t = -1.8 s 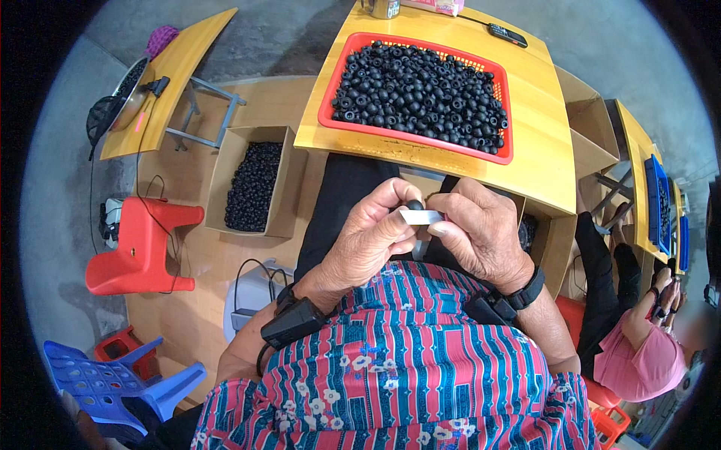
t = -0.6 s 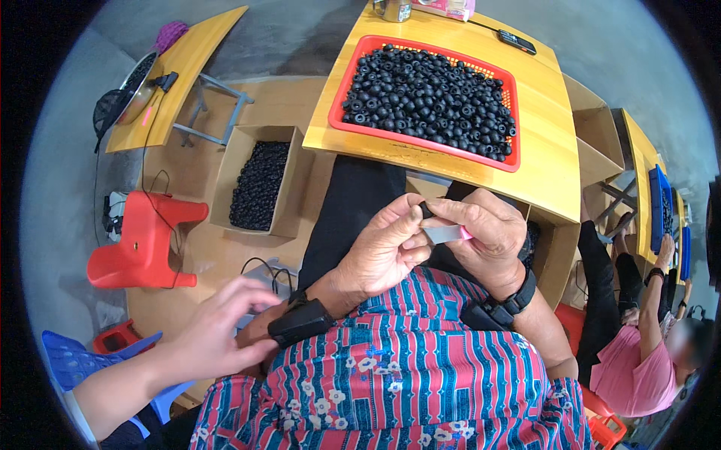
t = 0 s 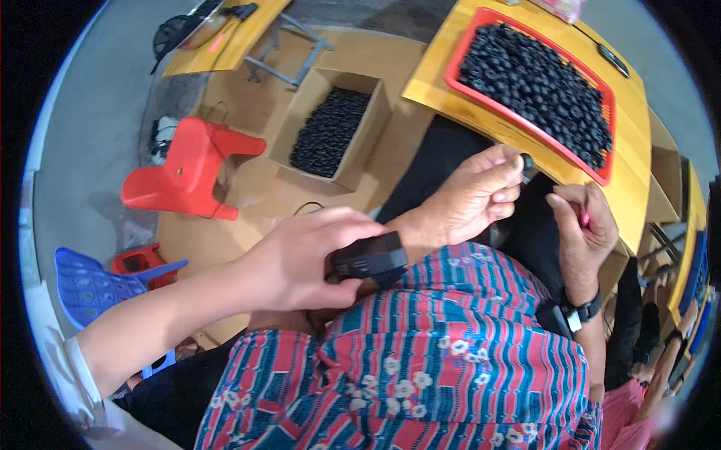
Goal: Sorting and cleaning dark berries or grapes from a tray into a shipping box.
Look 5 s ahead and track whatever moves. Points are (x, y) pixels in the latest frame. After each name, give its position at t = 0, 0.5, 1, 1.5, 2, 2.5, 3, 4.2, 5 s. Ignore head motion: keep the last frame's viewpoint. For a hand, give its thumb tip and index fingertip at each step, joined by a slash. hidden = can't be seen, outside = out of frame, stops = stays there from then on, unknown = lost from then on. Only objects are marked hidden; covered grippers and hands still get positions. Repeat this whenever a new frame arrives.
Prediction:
small knife with pink handle: (585, 216) (580, 212) (582, 209) (582, 208) (593, 188) (674, 182) hidden (623, 151) (626, 153)
small black berry-like piece: (526, 162) (444, 81) (416, 79) (418, 67) (380, 15) (318, 32) hidden (501, 91) (495, 97)
left hand: (352, 282)/(386, 225) (329, 229)/(346, 172) (370, 104)/(380, 107) (409, 67)/(418, 75) (362, 16)/(389, 16) (322, 31)/(330, 34) (206, 53)/(207, 39) (499, 89)/(497, 93) (493, 95)/(492, 98)
right hand: (556, 199)/(561, 196) (554, 200)/(558, 200) (557, 201)/(561, 199) (556, 200)/(560, 200) (570, 185)/(571, 188) (665, 172)/(664, 163) (668, 177)/(662, 173) (630, 143)/(610, 126) (636, 143)/(612, 128)

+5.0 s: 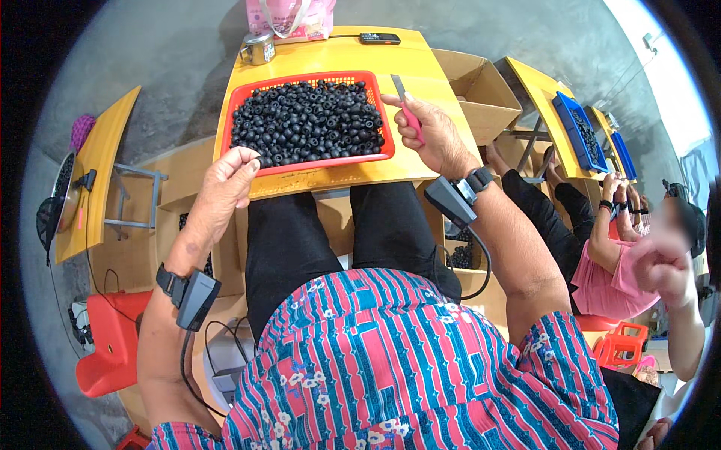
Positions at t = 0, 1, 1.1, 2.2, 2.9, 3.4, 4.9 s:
small knife with pink handle: (407, 109) (492, 104) (495, 103) (551, 93) (495, 83) (489, 89) hidden
small black berry-like piece: (260, 162) (270, 190) (272, 190) (188, 208) (200, 212) hidden hidden
left hand: (256, 162)/(259, 164) (267, 189)/(268, 193) (267, 190)/(269, 193) (182, 206)/(186, 208) (196, 211)/(200, 209) (229, 175)/(237, 174) (93, 177)/(92, 173)
right hand: (407, 95)/(384, 101) (500, 93)/(481, 84) (502, 93)/(484, 84) (560, 82)/(534, 78) (504, 69)/(474, 71) (476, 71)/(455, 73) (426, 53)/(411, 55)

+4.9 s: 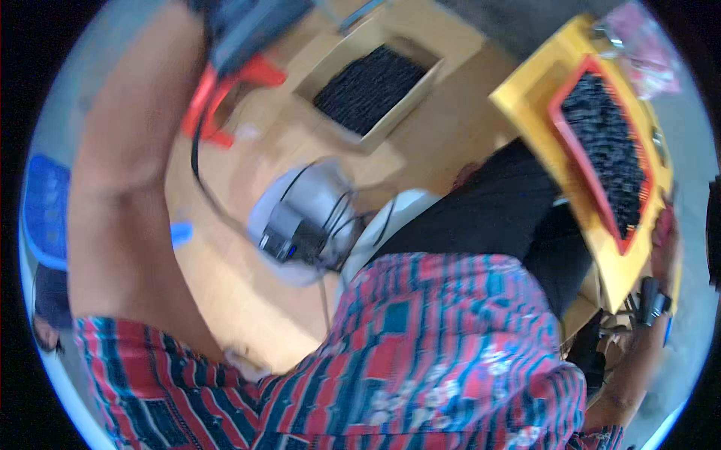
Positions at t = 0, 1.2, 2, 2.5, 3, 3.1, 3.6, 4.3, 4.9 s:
red plastic tray of black berry-like pieces: (606, 152) (606, 152) (583, 144) (606, 148) (617, 150) stops
left hand: outside (580, 144)/(579, 140) (548, 155)/(568, 131) (548, 133)/(584, 114) (592, 279)/(609, 260) (592, 277)/(608, 257) (610, 280)/(615, 268) (610, 260)/(599, 255) (603, 304)/(599, 304)
right hand: (671, 209)/(662, 193) (612, 192)/(621, 174) (605, 203)/(613, 194) (638, 192)/(644, 185) (619, 158)/(620, 150) (617, 157)/(616, 151) (618, 153)/(618, 147) (604, 180)/(608, 157) (591, 203)/(590, 190)

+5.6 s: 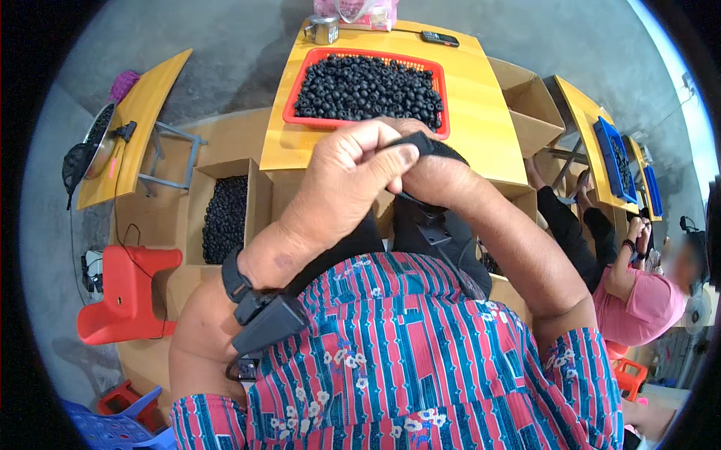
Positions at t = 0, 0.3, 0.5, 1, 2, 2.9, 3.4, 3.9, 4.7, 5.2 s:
left hand: (411, 146)/(408, 159) (405, 106)/(410, 109) (401, 75)/(409, 86) (331, 44)/(344, 52) (261, 239)/(268, 238) (310, 244)/(323, 254) (225, 187)/(229, 190) (278, 153)/(278, 156) (267, 165)/(265, 169) (276, 172)/(274, 177)
right hand: (367, 161)/(361, 152) (385, 149)/(382, 148) (398, 134)/(396, 145) (389, 189)/(383, 157) (643, 365)/(643, 357) (408, 132)/(434, 139) (216, 269)/(209, 250) (246, 234)/(255, 207) (237, 247)/(234, 239) (247, 232)/(258, 228)

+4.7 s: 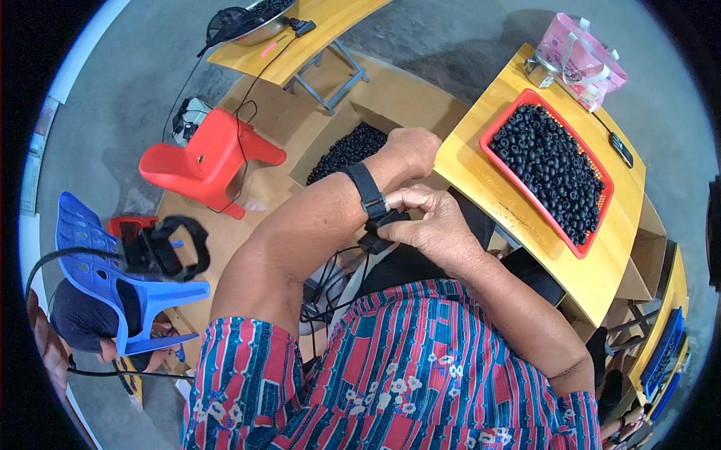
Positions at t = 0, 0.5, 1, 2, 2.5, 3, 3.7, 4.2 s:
left hand: (430, 157)/(425, 157) (435, 170)/(429, 171) (413, 128)/(412, 129) (406, 164)/(410, 157) (409, 198)/(424, 198) (441, 195)/(443, 189) (429, 207)/(434, 187) (430, 185)/(425, 155)
right hand: (380, 228)/(380, 217) (390, 214)/(402, 217) (383, 225)/(391, 211) (408, 227)/(410, 215) (412, 249)/(419, 239) (424, 226)/(399, 200) (425, 228)/(402, 213) (418, 217)/(409, 193)

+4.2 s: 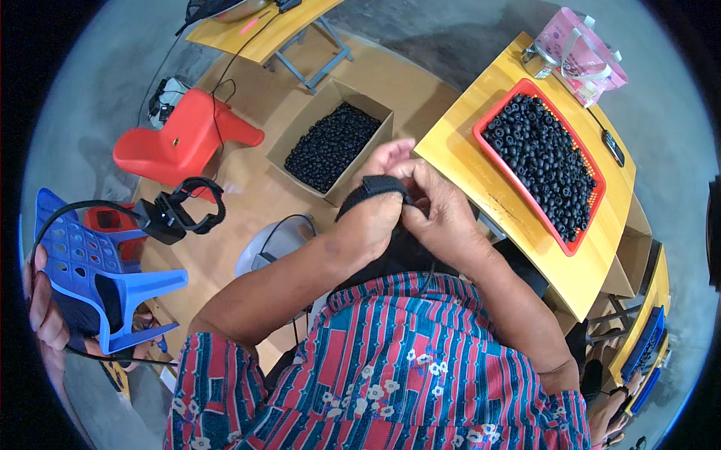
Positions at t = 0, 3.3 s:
left hand: (418, 175)/(413, 142) (389, 276)/(388, 273)
right hand: (404, 208)/(395, 183) (647, 331)/(650, 304)

